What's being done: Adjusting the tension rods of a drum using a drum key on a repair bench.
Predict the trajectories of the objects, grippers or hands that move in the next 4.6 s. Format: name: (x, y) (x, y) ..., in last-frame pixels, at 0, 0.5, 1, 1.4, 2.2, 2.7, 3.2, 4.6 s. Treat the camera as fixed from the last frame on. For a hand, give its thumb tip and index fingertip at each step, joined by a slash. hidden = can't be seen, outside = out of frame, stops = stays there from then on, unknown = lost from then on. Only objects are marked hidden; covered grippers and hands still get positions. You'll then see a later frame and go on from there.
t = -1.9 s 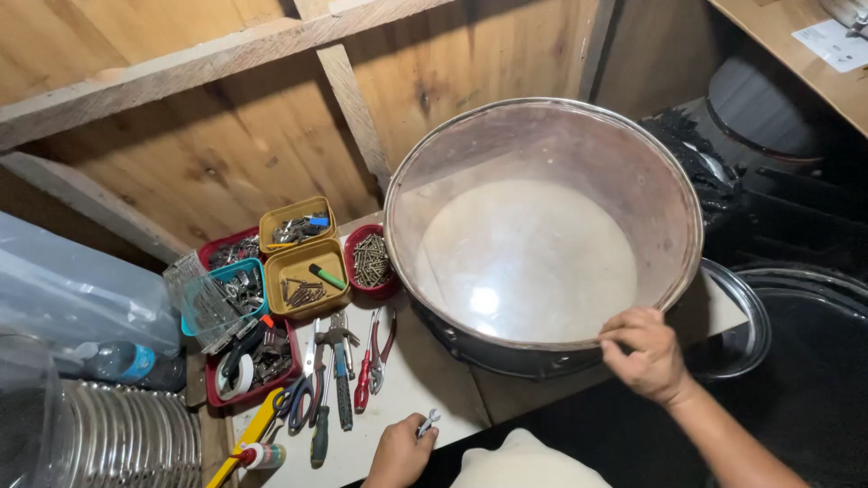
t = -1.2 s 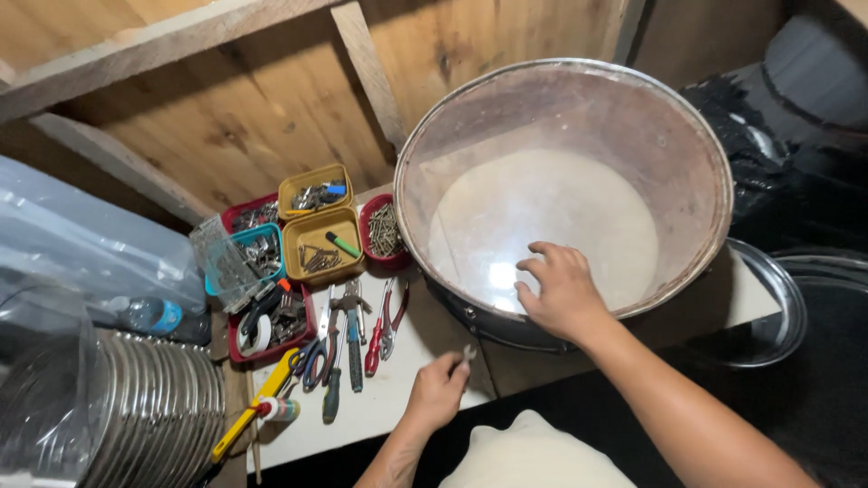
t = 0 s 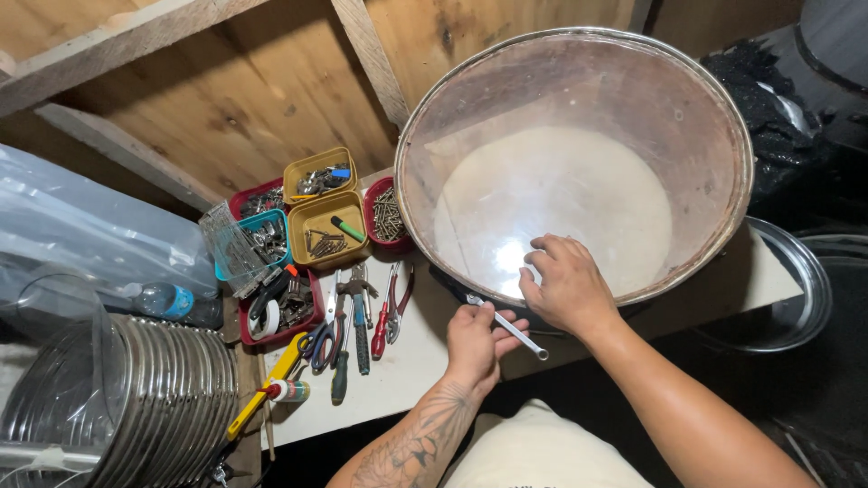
small silver wrench (drum key): (509, 327) (458, 298) (474, 337) (460, 300) (509, 327) (460, 295) (487, 335) (500, 330)
left hand: (487, 304)/(492, 306) (461, 300)/(449, 302) (474, 309)/(479, 309) (465, 303)/(457, 308) (484, 301)/(491, 304) (461, 301)/(448, 298) (476, 305)/(481, 307) (483, 305)/(487, 305)

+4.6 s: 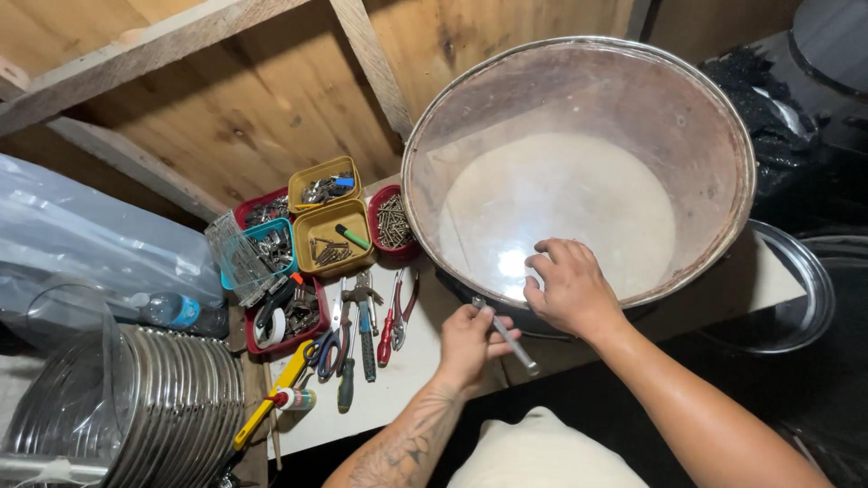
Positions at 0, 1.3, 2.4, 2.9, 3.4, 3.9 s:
small silver wrench (drum key): (506, 335) (515, 329) (509, 332) (478, 343) (462, 304) (472, 330)
left hand: (489, 310)/(493, 311) (490, 305)/(499, 309) (492, 310)/(494, 311) (481, 313)/(487, 316) (462, 305)/(465, 301) (477, 316)/(482, 314)

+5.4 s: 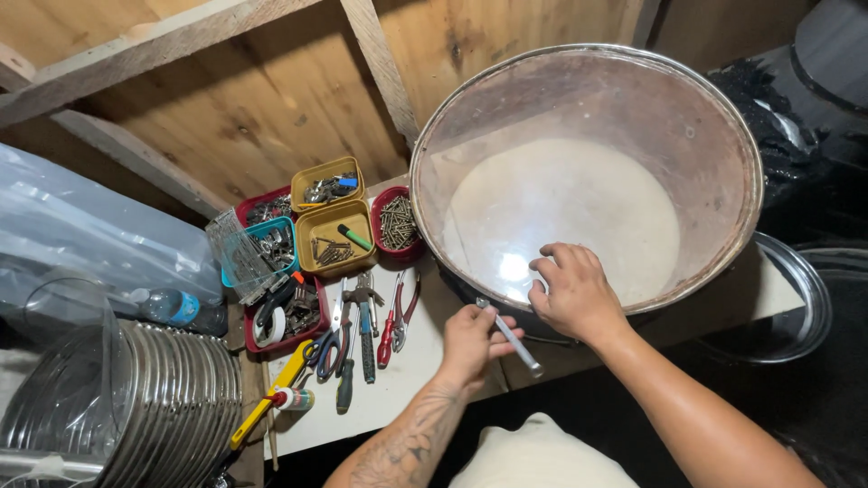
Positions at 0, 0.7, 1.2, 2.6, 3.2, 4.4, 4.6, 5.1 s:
small silver wrench (drum key): (509, 336) (469, 299) (504, 336) (482, 335) (472, 305) (472, 297) (471, 308) (518, 329)
left hand: (491, 309)/(497, 312) (471, 308)/(459, 301) (489, 310)/(498, 314) (483, 312)/(490, 314) (474, 309)/(471, 313) (472, 306)/(460, 301) (473, 313)/(474, 311) (492, 303)/(501, 307)

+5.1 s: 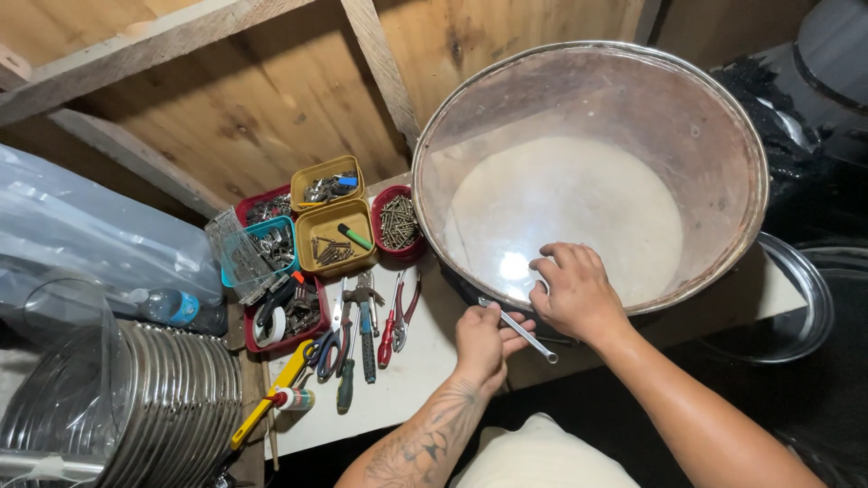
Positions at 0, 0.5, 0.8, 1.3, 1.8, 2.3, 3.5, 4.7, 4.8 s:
large drum with clear head: (589, 183) (592, 182) (599, 176) (620, 158) (633, 147) (625, 155) (599, 202) stops
small silver wrench (drum key): (518, 329) (473, 303) (475, 294) (403, 482) (447, 483) (425, 478) (451, 375) (476, 352) (474, 344)
left hand: (492, 304)/(501, 308) (475, 312)/(463, 313) (478, 302)/(462, 301) (410, 486)/(402, 487) outside (439, 484)/(422, 486) (447, 379)/(453, 386) (476, 338)/(479, 337) (470, 326)/(471, 322)
right hand: (540, 286)/(535, 268) (540, 288)/(535, 270) (543, 284)/(536, 267) (641, 250)/(630, 240) (664, 259)/(645, 253) (659, 263)/(641, 258) (637, 343)/(631, 335) (608, 314)/(601, 303) (603, 317)/(597, 292)

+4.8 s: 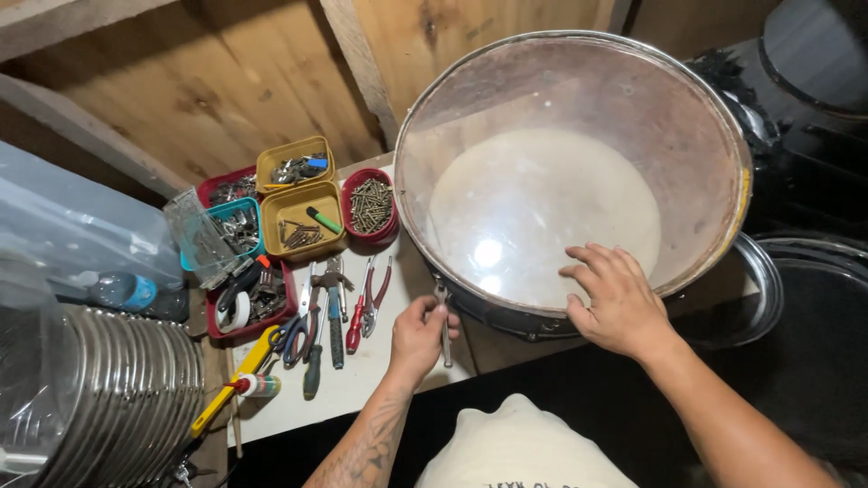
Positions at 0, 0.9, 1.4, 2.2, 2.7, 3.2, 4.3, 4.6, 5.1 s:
large drum with clear head: (572, 180) (580, 170) (587, 170) (590, 179) stops
small silver wrench (drum key): (445, 327) (438, 329) (468, 324) (484, 350) (477, 309) (484, 349) (521, 343) (512, 346) (480, 311)
left hand: (440, 308)/(443, 306) (439, 309)/(447, 307) (469, 295)/(471, 295) (486, 315)/(493, 318) (481, 309)/(471, 316) (487, 314)/(494, 315) (495, 310)/(498, 321) (497, 308)/(495, 319) (484, 311)/(483, 317)
right hand: (571, 300)/(565, 275) (603, 288)/(585, 260) (498, 301)/(512, 281) (526, 320)/(537, 313) (520, 322)/(538, 314) (517, 322)/(540, 316) (528, 324)/(543, 317) (538, 318)/(546, 314) (529, 317)/(547, 315)

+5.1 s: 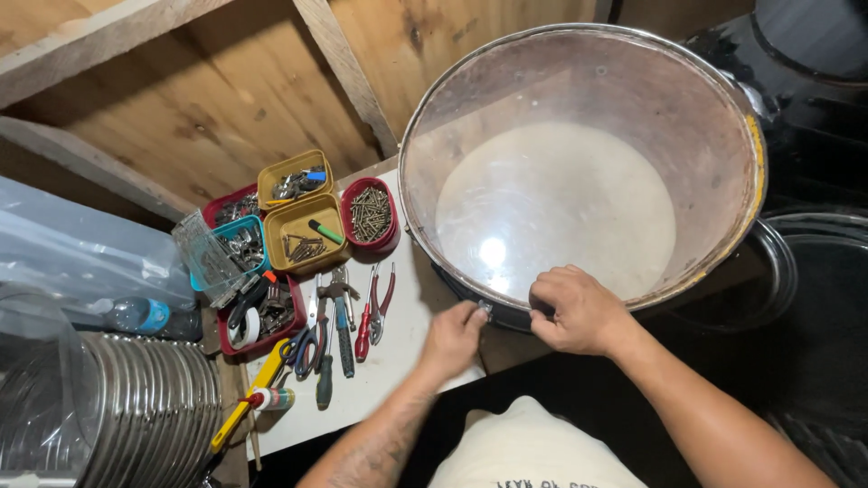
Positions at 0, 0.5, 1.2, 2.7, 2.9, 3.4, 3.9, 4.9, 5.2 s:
small silver wrench (drum key): (480, 313) (475, 339) (469, 299) (468, 300) (466, 295) (486, 337) (467, 293) (467, 293) (476, 334)
left hand: (483, 313)/(484, 319) (477, 312)/(482, 310) (470, 302)/(465, 308) (471, 300)/(474, 304) (469, 298)/(458, 308) (477, 303)/(489, 309) (470, 300)/(456, 306) (468, 298)/(458, 303) (473, 304)/(480, 305)
right hand: (527, 316)/(545, 313) (518, 312)/(534, 308) stops

